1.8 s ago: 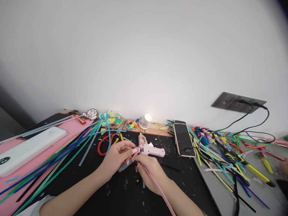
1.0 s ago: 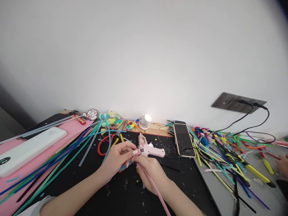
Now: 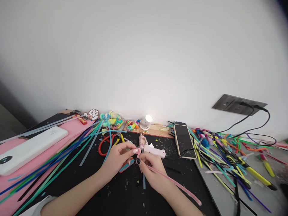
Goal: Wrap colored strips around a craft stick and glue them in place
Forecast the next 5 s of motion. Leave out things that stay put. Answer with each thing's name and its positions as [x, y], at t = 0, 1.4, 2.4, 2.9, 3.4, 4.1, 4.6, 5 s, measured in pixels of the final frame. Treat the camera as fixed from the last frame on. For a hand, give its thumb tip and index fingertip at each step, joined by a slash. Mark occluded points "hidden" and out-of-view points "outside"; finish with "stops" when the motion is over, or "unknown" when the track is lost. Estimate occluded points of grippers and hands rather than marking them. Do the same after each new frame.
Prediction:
pink pipe cleaner with coiled end: [162, 175] [168, 172] [170, 172] [170, 172] [167, 162] stops
small blue multicolored pipe cleaner ball: hidden hidden [128, 146] [128, 145] [132, 153] [131, 146] [130, 147] hidden
left hand: [139, 150]/[137, 152] [133, 145]/[138, 145] [125, 138]/[123, 144] [130, 148]/[131, 139] [135, 154]/[134, 151] [132, 149]/[133, 145] [132, 146]/[134, 141] [137, 151]/[138, 149]
right hand: [138, 161]/[139, 168] [141, 157]/[143, 163] [144, 155]/[144, 160] [144, 153]/[145, 160] [140, 158]/[142, 165] [144, 154]/[145, 162] [144, 153]/[145, 161] [142, 155]/[145, 163]

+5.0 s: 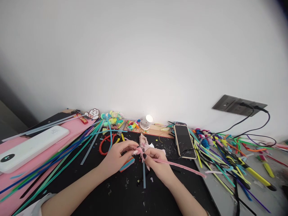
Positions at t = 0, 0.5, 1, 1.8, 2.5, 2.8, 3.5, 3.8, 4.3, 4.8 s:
pink pipe cleaner with coiled end: [169, 163] [157, 146] [157, 144] [154, 147] [138, 124] [133, 121] [135, 121] [135, 121] [134, 121] [131, 119]
pink hot glue gun: [146, 146] [146, 146] [146, 146] [146, 146] [146, 149] [151, 143] stops
left hand: [138, 150]/[139, 148] [142, 158]/[142, 154] [144, 160]/[143, 158] [142, 155]/[139, 155] [134, 141]/[132, 141] [131, 138]/[129, 136] [131, 138]/[129, 138] [131, 139]/[129, 138] [130, 138]/[129, 137] [130, 136]/[128, 136]
right hand: [142, 154]/[145, 162] [152, 145]/[153, 157] [149, 147]/[151, 158] [144, 152]/[147, 162] [153, 157]/[150, 144] [151, 148]/[148, 145] [147, 150]/[144, 144] [147, 150]/[144, 146] stops

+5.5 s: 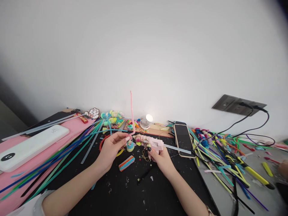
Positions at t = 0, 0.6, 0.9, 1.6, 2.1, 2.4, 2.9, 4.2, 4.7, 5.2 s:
pink pipe cleaner with coiled end: [133, 120] [133, 120] [131, 120] [130, 119] [136, 124] [151, 138] [154, 143] [163, 154] [163, 165] [166, 161]
left hand: [131, 137]/[129, 137] [131, 137]/[129, 137] [129, 136]/[128, 137] [129, 136]/[128, 136] [134, 140]/[132, 140] [140, 153]/[139, 154] [141, 157]/[142, 161] [137, 147]/[136, 146] [136, 145]/[134, 143] [138, 148]/[137, 147]
right hand: [148, 148]/[148, 150] [148, 148]/[149, 150] [148, 148]/[147, 150] [148, 149]/[146, 149] [154, 151]/[153, 139] [149, 150]/[147, 144] [147, 152]/[147, 155] [149, 150]/[150, 159] [148, 153]/[148, 161] [150, 151]/[149, 158]

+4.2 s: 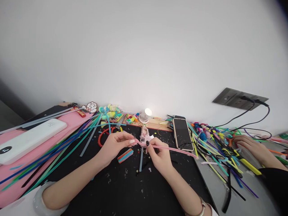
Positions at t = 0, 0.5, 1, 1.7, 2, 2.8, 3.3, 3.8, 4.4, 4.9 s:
pink pipe cleaner with coiled end: [161, 147] [161, 157] [164, 154] [163, 149] [163, 152] [157, 164] [153, 165] [153, 166] stops
right hand: [148, 144]/[149, 152] [146, 147]/[147, 154] [148, 144]/[147, 151] [149, 143]/[148, 151] [148, 145]/[148, 153] [143, 150]/[143, 158] [142, 152]/[140, 158] [140, 153]/[138, 159] [139, 154]/[135, 158] [139, 154]/[133, 156]

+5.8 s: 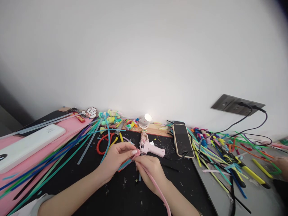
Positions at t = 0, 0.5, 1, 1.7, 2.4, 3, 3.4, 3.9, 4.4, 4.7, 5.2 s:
pink pipe cleaner with coiled end: [150, 176] [150, 176] [150, 175] [158, 158] [157, 147] [155, 149] [157, 150] [156, 149] [157, 153] [155, 149] [155, 150]
left hand: [138, 151]/[137, 151] [139, 151]/[137, 152] [137, 148]/[135, 149] [136, 148]/[137, 149] [134, 149]/[139, 149] [133, 148]/[139, 148] [136, 146]/[137, 147] [135, 148]/[136, 151] [135, 148]/[136, 153] [136, 148]/[136, 153] [137, 149]/[134, 157]
right hand: [138, 161]/[131, 163] [138, 161]/[131, 163] [138, 160]/[132, 162] [139, 156]/[137, 163] [144, 151]/[144, 161] [141, 154]/[141, 162] [140, 151]/[139, 158] [140, 152]/[139, 159] [139, 152]/[136, 157] [138, 153]/[136, 154] [138, 153]/[137, 156]

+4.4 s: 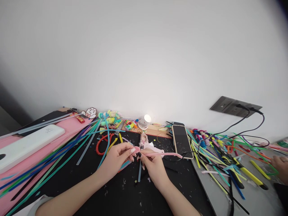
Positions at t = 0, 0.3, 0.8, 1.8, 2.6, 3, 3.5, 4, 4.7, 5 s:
pink pipe cleaner with coiled end: [157, 154] [155, 150] [155, 151] [155, 149] [156, 149] [157, 149] [158, 149] [156, 151] [151, 143] [147, 140]
left hand: [135, 149]/[136, 154] [136, 149]/[136, 153] [136, 149]/[133, 157] [137, 151]/[136, 158] [137, 150]/[139, 150] [137, 150]/[141, 150] [132, 146]/[135, 143] [135, 153]/[138, 152] stops
right hand: [138, 153]/[136, 157] [138, 154]/[135, 154] [137, 154]/[137, 157] [139, 152]/[138, 152] [139, 153]/[138, 154] [139, 153]/[137, 154] [140, 151]/[139, 152] [137, 156]/[136, 158] [139, 152]/[139, 157] [142, 149]/[143, 158]

